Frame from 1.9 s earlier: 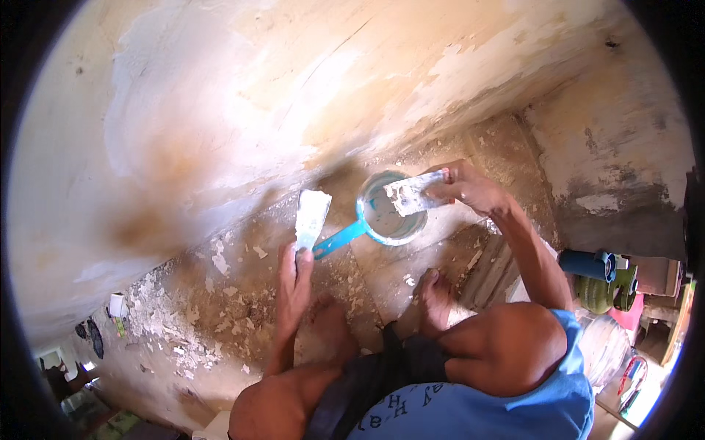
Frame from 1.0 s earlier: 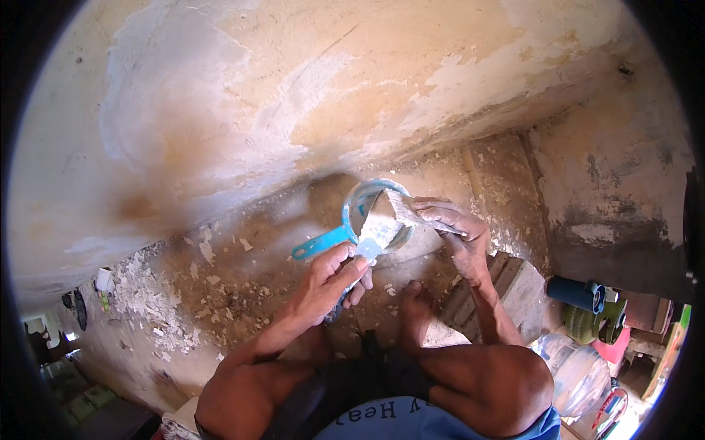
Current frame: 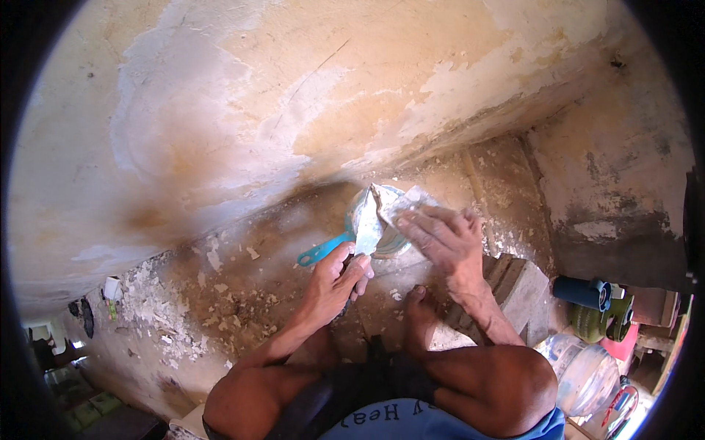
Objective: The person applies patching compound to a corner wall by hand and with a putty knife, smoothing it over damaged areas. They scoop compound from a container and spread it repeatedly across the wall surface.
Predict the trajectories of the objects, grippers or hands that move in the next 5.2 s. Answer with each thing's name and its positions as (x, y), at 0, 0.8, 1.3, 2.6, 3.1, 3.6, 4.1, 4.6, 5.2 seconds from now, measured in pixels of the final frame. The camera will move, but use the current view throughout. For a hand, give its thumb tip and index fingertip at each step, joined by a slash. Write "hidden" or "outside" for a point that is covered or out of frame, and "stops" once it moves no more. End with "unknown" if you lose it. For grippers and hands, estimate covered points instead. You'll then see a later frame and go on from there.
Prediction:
narrow putty knife with dark handle: (363, 244) (316, 266) (335, 313) (335, 311) (336, 310) (336, 309) (336, 307) (333, 307) hidden
wide flat scraper with orange edge: (410, 211) (531, 224) (651, 171) (640, 165) (659, 171) (673, 164) (658, 192) (644, 226) (639, 212)
left hand: (366, 258)/(370, 260) (321, 281)/(319, 275) (342, 299)/(340, 287) (350, 299)/(347, 290) (348, 301)/(346, 293) (347, 304)/(345, 297) (345, 311)/(343, 305) (345, 303)/(343, 298) (356, 282)/(354, 279)
right hand: (428, 241)/(406, 220) (538, 233)/(532, 224) (644, 187)/(649, 156) (628, 169)/(642, 152) (650, 179)/(660, 158) (666, 175)/(677, 151) (648, 199)/(663, 175) (629, 237)/(644, 212) (626, 207)/(642, 191)

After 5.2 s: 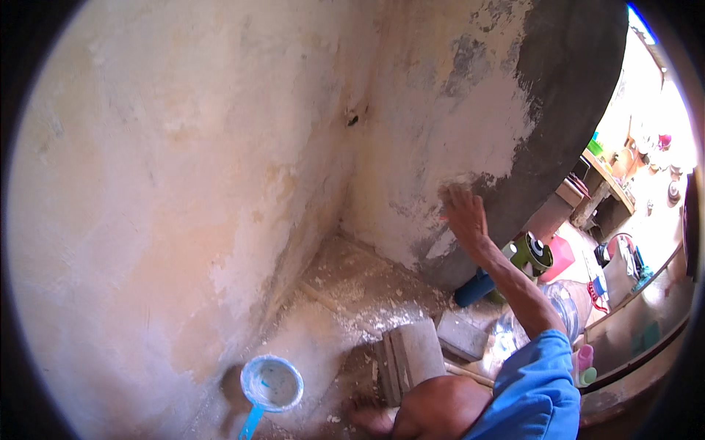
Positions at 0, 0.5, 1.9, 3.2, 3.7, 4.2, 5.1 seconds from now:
narrow putty knife with dark handle: hidden hidden (264, 387) (292, 349) (284, 360) (266, 356) (271, 348)
wide flat scraper with orange edge: (457, 198) (474, 134) (349, 322) (511, 69) (495, 62) (468, 74) (501, 49)
left hand: (295, 433)/(294, 431) (291, 428)/(290, 427) (267, 405)/(277, 398) (290, 370)/(305, 376) (274, 382)/(282, 392) (263, 373)/(273, 379) (269, 367)/(274, 377)
right hand: (444, 207)/(446, 182) (476, 150)/(466, 120) (363, 330)/(339, 319) (509, 89)/(496, 60) (484, 69)/(488, 52) (465, 92)/(459, 61) (502, 66)/(495, 42)

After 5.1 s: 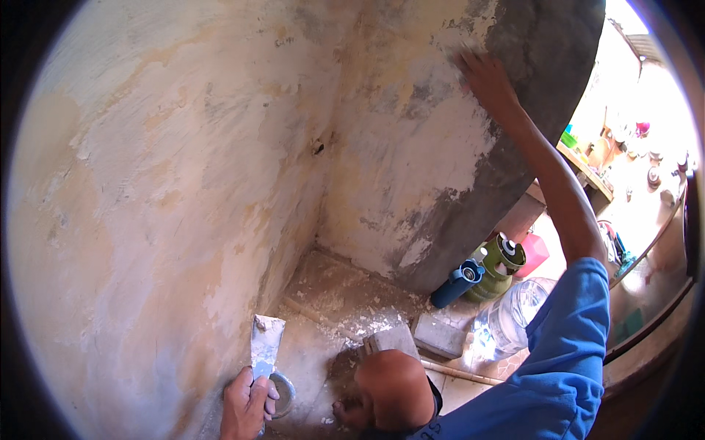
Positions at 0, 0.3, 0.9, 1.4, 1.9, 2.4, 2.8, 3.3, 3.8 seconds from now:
narrow putty knife with dark handle: (263, 363) (261, 366) (258, 362) (261, 362) (259, 358) (269, 348) (282, 325) (283, 330) (286, 353)
wide flat scraper with orange edge: (467, 66) (481, 70) (463, 43) (479, 33) (478, 34) (390, 247) (321, 307) (401, 116) (419, 114)
left hand: (262, 379)/(268, 387) (261, 380)/(267, 389) (259, 377)/(266, 384) (261, 378)/(267, 384) (259, 373)/(264, 382) (270, 368)/(277, 369) (269, 356)/(272, 321) (271, 362)/(271, 333) (276, 379)/(278, 350)
right hand: (468, 83)/(460, 59) (470, 88)/(475, 68) (463, 63)/(456, 35) (472, 46)/(475, 29) (469, 44)/(477, 26) (378, 263)/(365, 254) (333, 306)/(324, 303) (403, 123)/(396, 108) (416, 135)/(415, 121)

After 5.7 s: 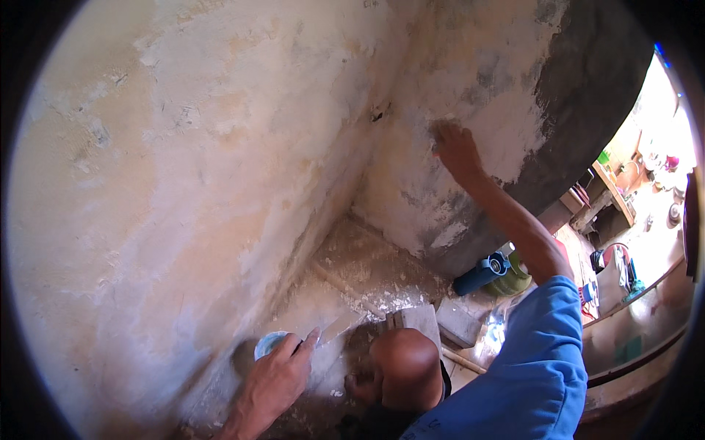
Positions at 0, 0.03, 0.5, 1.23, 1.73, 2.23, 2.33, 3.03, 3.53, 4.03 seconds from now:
narrow putty knife with dark handle: (328, 333) (327, 333) (324, 333) (325, 335) (328, 338) (322, 334) (322, 330) (319, 313) (332, 316) (308, 296)
wide flat scraper with orange edge: (444, 134) (445, 127) (423, 125) (477, 81) (427, 78) (462, 39) (456, 55) (373, 242) (367, 266) (374, 275)
left hand: (307, 359)/(315, 333) (306, 360)/(315, 334) (307, 359)/(314, 331) (308, 362)/(316, 335) (307, 366)/(315, 341) (305, 362)/(310, 337) (305, 356)/(308, 335) (316, 324)/(319, 335) (324, 331)/(329, 337) (304, 317)/(305, 315)
right hand: (439, 140)/(438, 116) (443, 134)/(441, 110) (420, 146)/(419, 135) (480, 94)/(472, 70) (415, 97)/(418, 78) (450, 65)/(450, 40) (447, 75)/(446, 54) (387, 249)/(382, 242) (368, 273)/(359, 263) (392, 280)/(390, 272)

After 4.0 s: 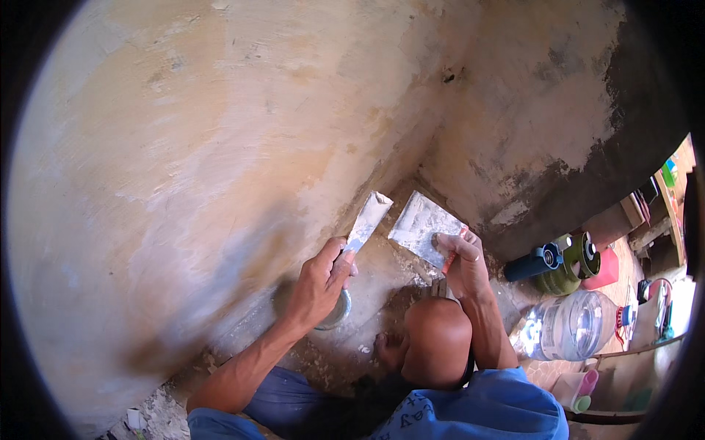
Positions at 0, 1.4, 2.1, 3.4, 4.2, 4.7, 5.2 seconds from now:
narrow putty knife with dark handle: (358, 236) (382, 284) (385, 282) (384, 285) (287, 319) (328, 327) (332, 329)
wide flat scraper with orange edge: (427, 230) (576, 83) (575, 78) (584, 66) (396, 290) (352, 302) (336, 318)
left hand: (350, 256)/(352, 256) (356, 301)/(371, 281) (357, 298)/(372, 279) (355, 300)/(366, 285) (286, 332)/(292, 332) (338, 332)/(325, 316) (339, 331)/(342, 324)
right hand: (444, 239)/(443, 231) (580, 108)/(572, 75) (579, 98)/(566, 66) (581, 76)/(576, 51) (408, 287)/(405, 286) (359, 312)/(354, 303) (360, 339)/(348, 338)

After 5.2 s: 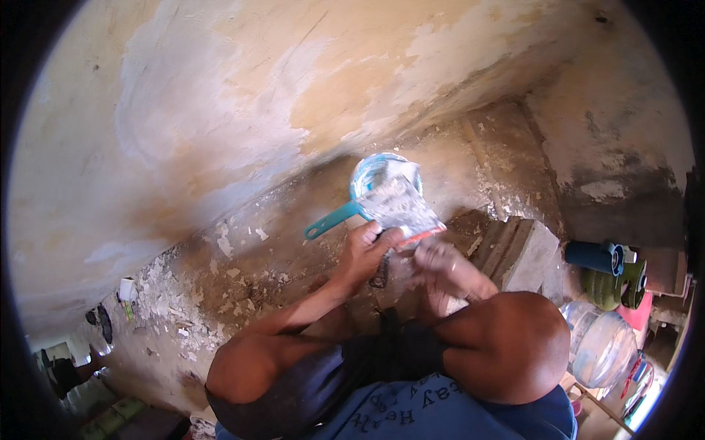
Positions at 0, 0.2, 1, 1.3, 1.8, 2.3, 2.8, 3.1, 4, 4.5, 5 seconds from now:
narrow putty knife with dark handle: (390, 225) (418, 221) (433, 198) (432, 193) (421, 220) (398, 228) (415, 241) (399, 240) (413, 202) (403, 207) (425, 199)
wide flat scraper with orange edge: (401, 213) (427, 217) (384, 254) (390, 261) (386, 278) (366, 266) (378, 283) (374, 287) (333, 233) (353, 236) (347, 229)
blue plastic dipper with handle: (386, 187) (386, 187) (402, 200) (405, 207) (403, 214) (392, 210) (393, 218) (389, 221) (368, 191) (355, 192) (355, 192)
left hand: (400, 231)/(404, 224) (420, 238)/(425, 234) (364, 260)/(360, 254) (369, 267)/(370, 259) (367, 276)/(374, 268) (354, 270)/(359, 264) (360, 282)/(365, 280) (363, 289)/(367, 285) (328, 241)/(335, 235) (331, 230)/(342, 216) (324, 226)/(333, 216)
right hand: (422, 251)/(405, 245) (403, 276)/(391, 265) (457, 219)/(466, 217) (453, 213)/(453, 205) (439, 232)/(444, 225) (405, 240)/(414, 239) (416, 238)/(427, 268) (403, 246)/(415, 264) (441, 229)/(434, 246) (436, 213)/(424, 192) (454, 206)/(443, 187)

